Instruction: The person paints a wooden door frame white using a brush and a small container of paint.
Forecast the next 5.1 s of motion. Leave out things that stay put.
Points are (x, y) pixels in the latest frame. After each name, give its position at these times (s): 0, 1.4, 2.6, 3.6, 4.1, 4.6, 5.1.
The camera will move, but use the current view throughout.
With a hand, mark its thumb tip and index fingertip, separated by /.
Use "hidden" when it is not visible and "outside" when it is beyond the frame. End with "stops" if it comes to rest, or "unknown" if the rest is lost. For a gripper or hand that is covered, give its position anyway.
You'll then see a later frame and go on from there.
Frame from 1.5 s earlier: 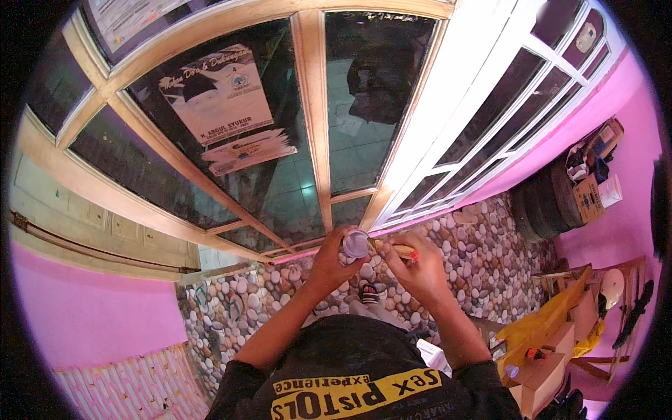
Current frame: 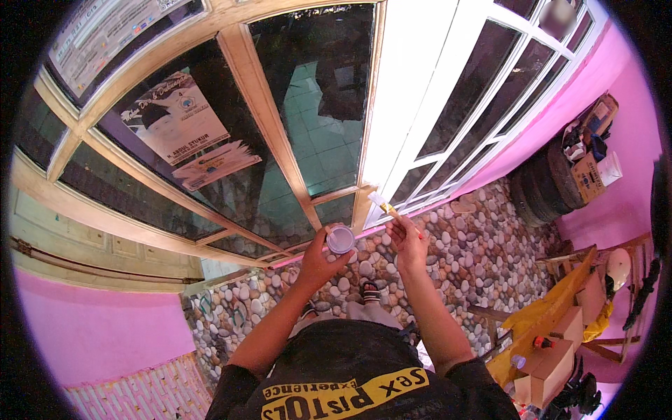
small paint can: (339, 240) (311, 273) (307, 275) (302, 277) stops
paintbrush with red-tipped wooden handle: (395, 214) (386, 195) (392, 203) (393, 203) (391, 205) (384, 209) (376, 207)
left hand: (354, 253)/(337, 227) (328, 285)/(308, 261) (324, 285)/(304, 260) (320, 287)/(301, 265) (318, 287)/(298, 263) (318, 291)/(296, 267) (317, 288)/(297, 269)
right hand: (404, 219)/(400, 218) (395, 197)/(391, 197) (402, 209)/(400, 209) (400, 207)/(398, 206) (398, 209)/(396, 209) (390, 213)/(389, 213) (375, 215)/(375, 205)

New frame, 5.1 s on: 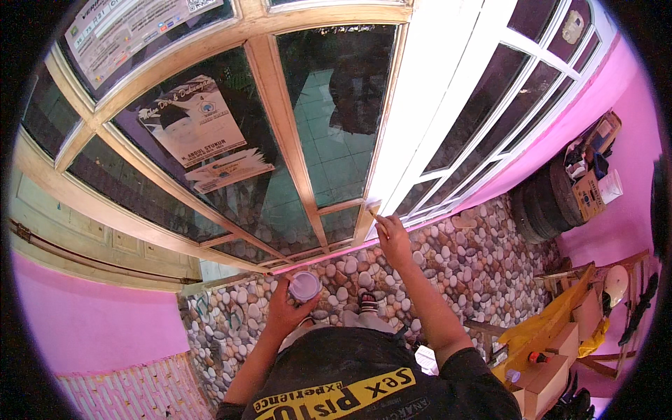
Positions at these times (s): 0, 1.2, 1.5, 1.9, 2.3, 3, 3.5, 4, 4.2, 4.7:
small paint can: (304, 286) (302, 290) (307, 290) (321, 292) (338, 302) (331, 303) (331, 303) (333, 306) (330, 305) (327, 294)
paintbrush with red-tipped wooden handle: (379, 219) (381, 220) (381, 214) (389, 225) (395, 206) (400, 190) (399, 200) (409, 190) (413, 200) (404, 235)
left hand: (319, 297)/(300, 277) (318, 300)/(299, 278) (322, 301)/(304, 277) (336, 302)/(318, 277) (354, 309)/(335, 286) (348, 312)/(327, 287) (347, 313)/(325, 291) (349, 316)/(328, 294) (348, 315)/(327, 293) (341, 301)/(320, 282)
right hand: (378, 227)/(379, 218) (386, 231)/(385, 219) (381, 226)/(382, 215) (395, 239)/(393, 227) (399, 218)/(398, 204) (401, 199)/(399, 183) (399, 203)/(400, 194) (411, 195)/(410, 186) (419, 207)/(419, 196) (409, 237)/(407, 232)

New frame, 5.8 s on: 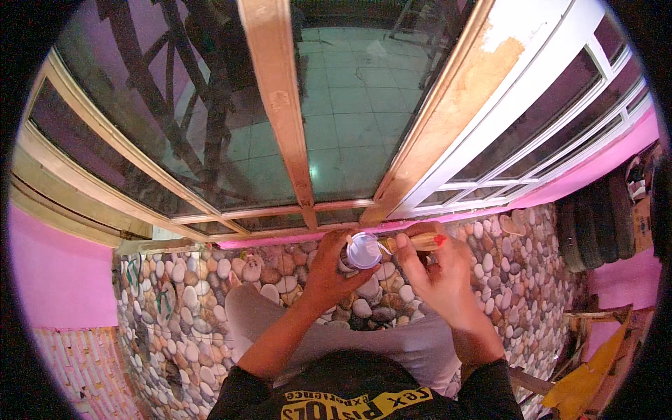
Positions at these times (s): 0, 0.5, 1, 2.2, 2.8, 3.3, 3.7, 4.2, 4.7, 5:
small paint can: (361, 252) (365, 251) (369, 251) (415, 212) (406, 223) (376, 257) (362, 271) (352, 277) (349, 278) (345, 279)
paintbrush with red-tipped wooden handle: (407, 243) (394, 243) (397, 245) (478, 200) (536, 147) (595, 87) (586, 71) (579, 78) (519, 149) (514, 140)
left hand: (373, 268)/(356, 232) (376, 270)/(359, 231) (380, 270)/(363, 233) (431, 238)/(404, 185) (423, 250)/(392, 197) (389, 280)/(366, 240) (378, 291)/(357, 253) (370, 296)/(346, 261) (364, 297)/(343, 264) (362, 299)/(338, 265)
right hand: (400, 245)/(409, 234) (386, 248)/(394, 240) (388, 251)/(403, 246) (512, 195)/(496, 198) (562, 152)/(547, 144) (599, 95)/(590, 87) (582, 73)/(577, 63) (569, 78)/(567, 71) (511, 162)/(527, 153) (515, 148)/(522, 138)

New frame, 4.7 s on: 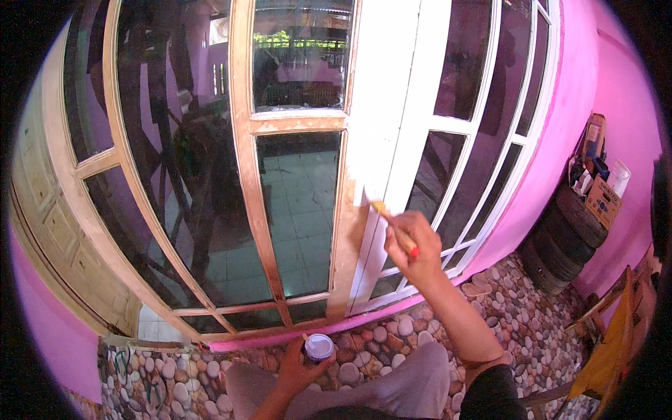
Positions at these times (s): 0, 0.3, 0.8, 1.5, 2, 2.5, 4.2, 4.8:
small paint can: (318, 349) (314, 349) (316, 349) (317, 351) (322, 351) (318, 350) (330, 324) (332, 323)
paintbrush with red-tipped wooden handle: (391, 224) (387, 220) (393, 200) (382, 204) (387, 207) (384, 218) (344, 309) (362, 303)
left hand: (333, 361)/(312, 340) (330, 361)/(308, 340) (331, 361)/(311, 341) (331, 365)/(310, 342) (335, 366)/(312, 343) (333, 363)/(311, 340) (341, 337)/(323, 312) (346, 337)/(322, 310)
right hand: (389, 233)/(395, 223) (388, 224)/(393, 217) (396, 192)/(401, 200) (387, 215)/(387, 207) (387, 220)/(387, 212) (390, 225)/(387, 219) (340, 311)/(346, 307) (359, 301)/(363, 301)

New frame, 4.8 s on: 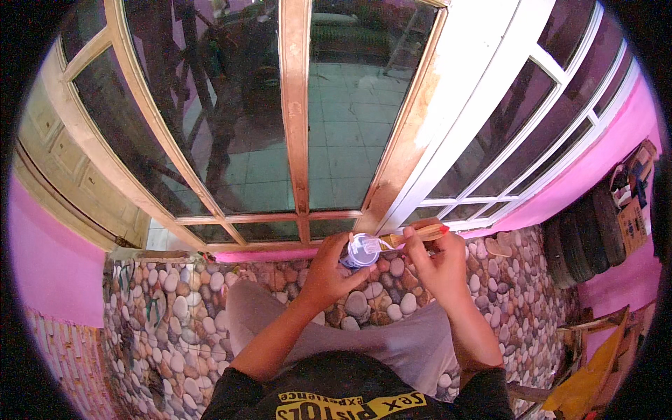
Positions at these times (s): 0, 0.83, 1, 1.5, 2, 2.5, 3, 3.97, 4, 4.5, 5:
small paint can: (360, 252) (358, 249) (353, 259) (322, 281) (323, 290) (323, 290) (322, 291) (321, 292) (323, 291) (338, 267) (350, 261)
paintbrush with red-tipped wooden handle: (406, 237) (456, 181) (476, 156) (465, 152) (430, 194) (424, 205) (427, 202) (451, 174) (446, 179) (409, 244) (376, 252)
left hand: (373, 272)/(352, 235) (372, 268)/(352, 233) (363, 275)/(343, 244) (336, 294)/(320, 271) (334, 302)/(318, 279) (334, 302)/(318, 279) (332, 302)/(315, 279) (332, 302)/(316, 280) (333, 302)/(317, 280) (350, 281)/(331, 256) (361, 275)/(346, 249)
right hand: (405, 235)/(407, 235) (465, 184)/(463, 179) (476, 161)/(475, 155) (466, 161)/(468, 155) (429, 198)/(433, 188) (427, 210)/(430, 201) (429, 206)/(432, 199) (456, 178)/(458, 172) (448, 182)/(451, 177) (413, 243)/(416, 238) (370, 257)/(376, 248)

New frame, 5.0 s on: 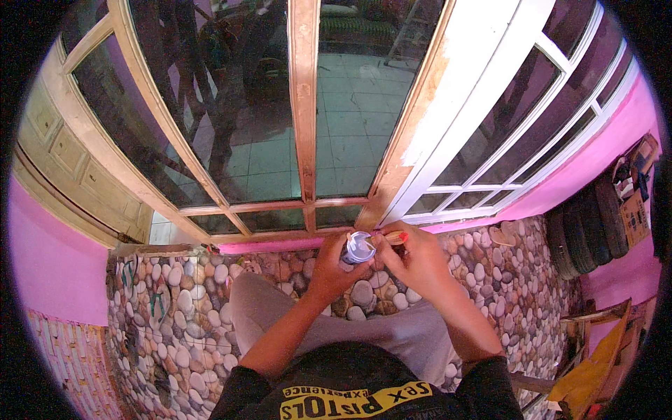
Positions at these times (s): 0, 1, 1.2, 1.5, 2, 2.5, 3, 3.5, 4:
small paint can: (357, 249) (363, 239) (370, 231) (373, 221) (355, 247) (333, 271) stops
paintbrush with red-tipped wooden handle: (385, 238) (415, 227) (423, 225) (443, 206) (458, 160) (445, 158) (448, 148) (478, 121) (497, 96)
left hand: (369, 263)/(353, 236) (376, 256)/(355, 224) (383, 249)/(360, 215) (387, 237)/(365, 205) (370, 261)/(350, 235) (346, 283)/(329, 262) (340, 289)/(325, 269) stops
right hand: (379, 243)/(385, 234) (431, 219)/(425, 222) (443, 217)/(435, 217) (464, 207)/(456, 204) (465, 153)/(465, 162) (442, 146)/(446, 159) (446, 132)/(453, 151) (475, 98)/(478, 122) (491, 72)/(493, 100)

